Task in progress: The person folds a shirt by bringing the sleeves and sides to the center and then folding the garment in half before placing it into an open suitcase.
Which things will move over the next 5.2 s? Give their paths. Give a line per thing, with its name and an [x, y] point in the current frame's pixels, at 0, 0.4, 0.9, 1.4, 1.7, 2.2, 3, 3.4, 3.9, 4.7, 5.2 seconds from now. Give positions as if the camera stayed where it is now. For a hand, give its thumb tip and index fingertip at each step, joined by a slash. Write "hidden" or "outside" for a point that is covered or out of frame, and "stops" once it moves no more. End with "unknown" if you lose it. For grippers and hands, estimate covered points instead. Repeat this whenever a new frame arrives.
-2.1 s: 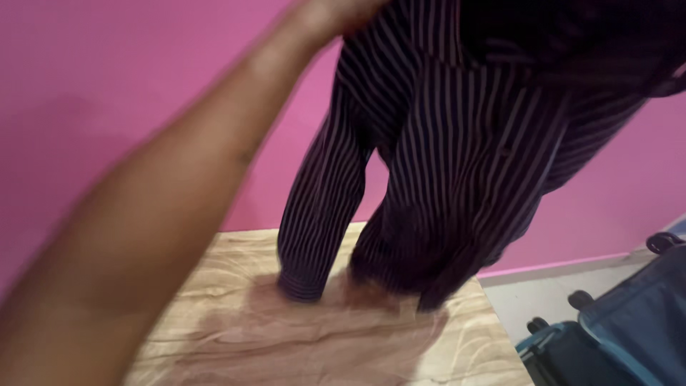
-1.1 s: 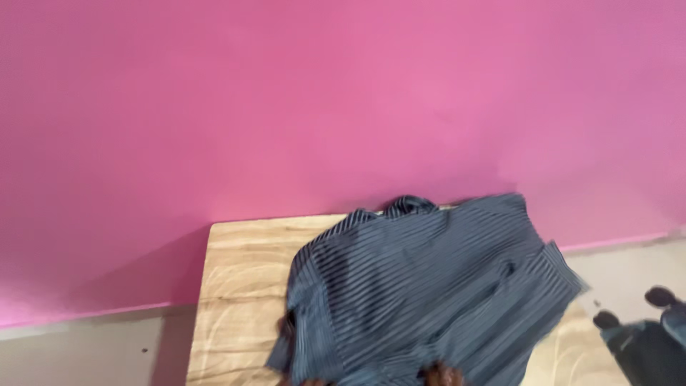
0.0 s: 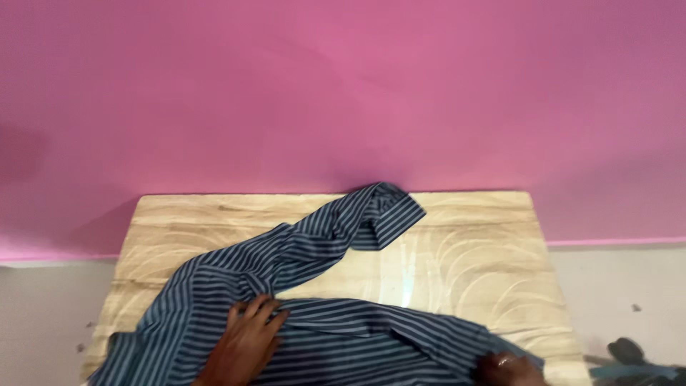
blue striped shirt: [327, 354] [338, 346] [353, 321] [338, 320] [325, 331] [321, 372] outside outside outside outside outside
left hand: [280, 333]/[290, 306] [288, 299]/[283, 289] [271, 251]/[273, 249] [351, 357]/[354, 334] outside outside outside [245, 374]/[243, 348] outside outside outside
right hand: [490, 347]/[488, 329] [502, 334]/[507, 335] [525, 271]/[520, 276] [513, 366]/[529, 331] outside/[527, 370] outside outside outside outside outside outside/[537, 384]

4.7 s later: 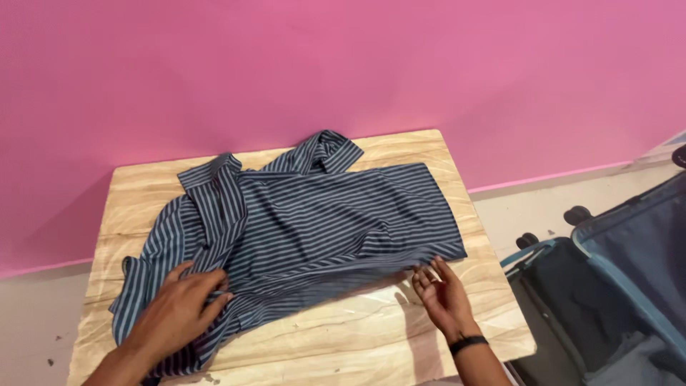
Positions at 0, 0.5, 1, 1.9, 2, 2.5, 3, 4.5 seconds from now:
blue striped shirt: [295, 241] [297, 239] [293, 240] [327, 269] [332, 277] [307, 258] [303, 244] [289, 272]
left hand: [227, 297]/[225, 285] [233, 295]/[222, 285] [251, 303]/[244, 285] outside outside [204, 285]/[192, 272] [212, 299]/[200, 290] [304, 348]/[285, 284]
right hand: [440, 265]/[435, 269] [431, 222]/[433, 215] [408, 221]/[410, 222] [503, 334]/[488, 322] [503, 339]/[489, 331] [301, 235]/[306, 230] [243, 188]/[258, 181] [495, 289]/[486, 288]

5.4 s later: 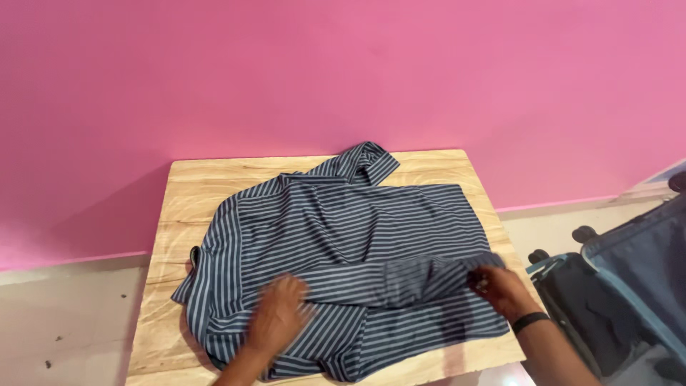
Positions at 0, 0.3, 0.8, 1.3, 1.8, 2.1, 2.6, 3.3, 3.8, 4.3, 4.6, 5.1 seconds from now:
blue striped shirt: [338, 263] [348, 255] [355, 270] [362, 272] [369, 270] [375, 265] [359, 261] [364, 254] [381, 252] [382, 239] [360, 238] [348, 238]
left hand: [314, 311]/[304, 286] [352, 359]/[346, 337] [310, 378]/[303, 354] [315, 376]/[318, 352] [312, 297]/[301, 288] [304, 290]/[291, 289] [379, 338]/[367, 305] [349, 342]/[351, 322] [330, 385]/[329, 360] [225, 282]/[194, 288] [197, 284]/[198, 289] [203, 276]/[198, 281]
right hand: [481, 261]/[476, 264] [463, 247]/[460, 250] [483, 285]/[488, 297] [493, 303]/[501, 307] [490, 285]/[493, 285] [501, 269]/[509, 281] [482, 286]/[499, 273] [480, 290]/[476, 273] [485, 297]/[472, 269] [330, 318]/[321, 309] [338, 328]/[326, 316] [314, 331]/[308, 307]

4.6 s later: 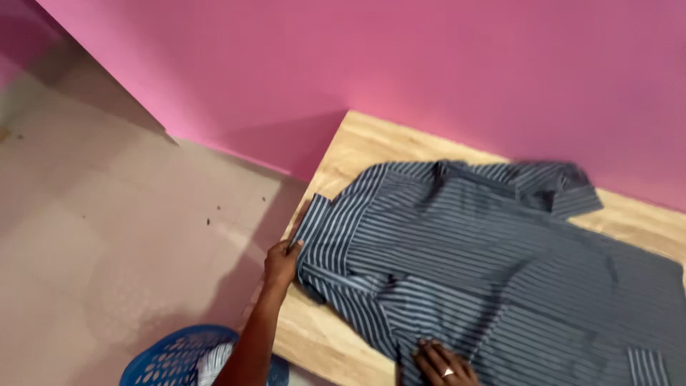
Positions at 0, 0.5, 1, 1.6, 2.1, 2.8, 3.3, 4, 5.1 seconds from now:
blue striped shirt: [488, 284] [472, 276] [477, 266] [487, 229] [521, 229] [499, 195] [490, 196] [481, 232] [501, 232]
left hand: [301, 243]/[300, 247] [310, 241]/[304, 242] [307, 213]/[304, 223] [432, 214]/[428, 191] [442, 192]/[432, 163] [447, 183]/[448, 176] [389, 157]/[391, 145] [411, 213]/[421, 207] [392, 209]/[411, 202]
right hand: [417, 367]/[410, 347] [391, 354]/[394, 324] [402, 315]/[407, 299] [567, 219]/[584, 232] [596, 166]/[597, 152] outside outside/[685, 197] [541, 261]/[520, 225] [667, 233]/[666, 228]

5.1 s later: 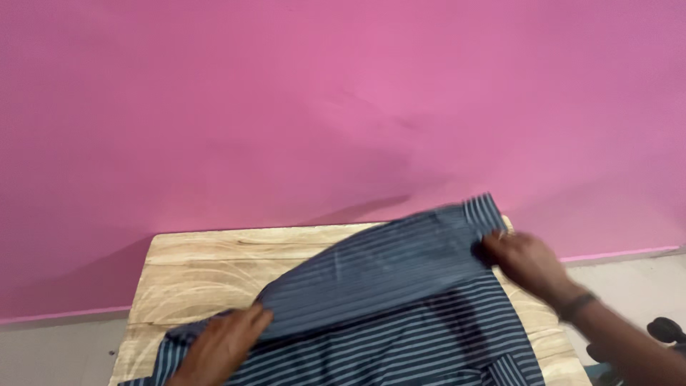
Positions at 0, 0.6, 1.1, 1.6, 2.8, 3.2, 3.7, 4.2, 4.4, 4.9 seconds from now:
blue striped shirt: [354, 332] [364, 330] [360, 320] [374, 320] [338, 360] outside outside outside outside [307, 369]
left hand: [241, 337]/[262, 317] [287, 311]/[282, 282] [295, 288]/[289, 287] [351, 311]/[342, 278] [324, 342]/[309, 302] outside outside outside outside [137, 373]/[140, 353]
right hand: [491, 253]/[489, 248] [481, 306]/[482, 273] [493, 284]/[492, 286] [436, 275]/[443, 250] [402, 307]/[413, 270] outside outside outside outside [244, 347]/[239, 324]

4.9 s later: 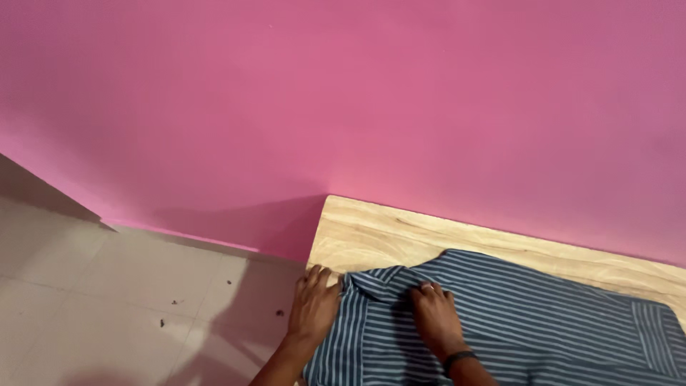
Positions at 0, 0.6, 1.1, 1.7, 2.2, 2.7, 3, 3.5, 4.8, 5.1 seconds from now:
blue striped shirt: [498, 338] [509, 361] [502, 374] outside outside outside outside outside outside outside
left hand: [338, 296]/[338, 282] [324, 297]/[307, 295] [307, 320]/[298, 311] outside outside outside outside outside outside outside
right hand: [418, 305]/[414, 285] [419, 327]/[421, 298] outside outside outside outside outside outside outside outside

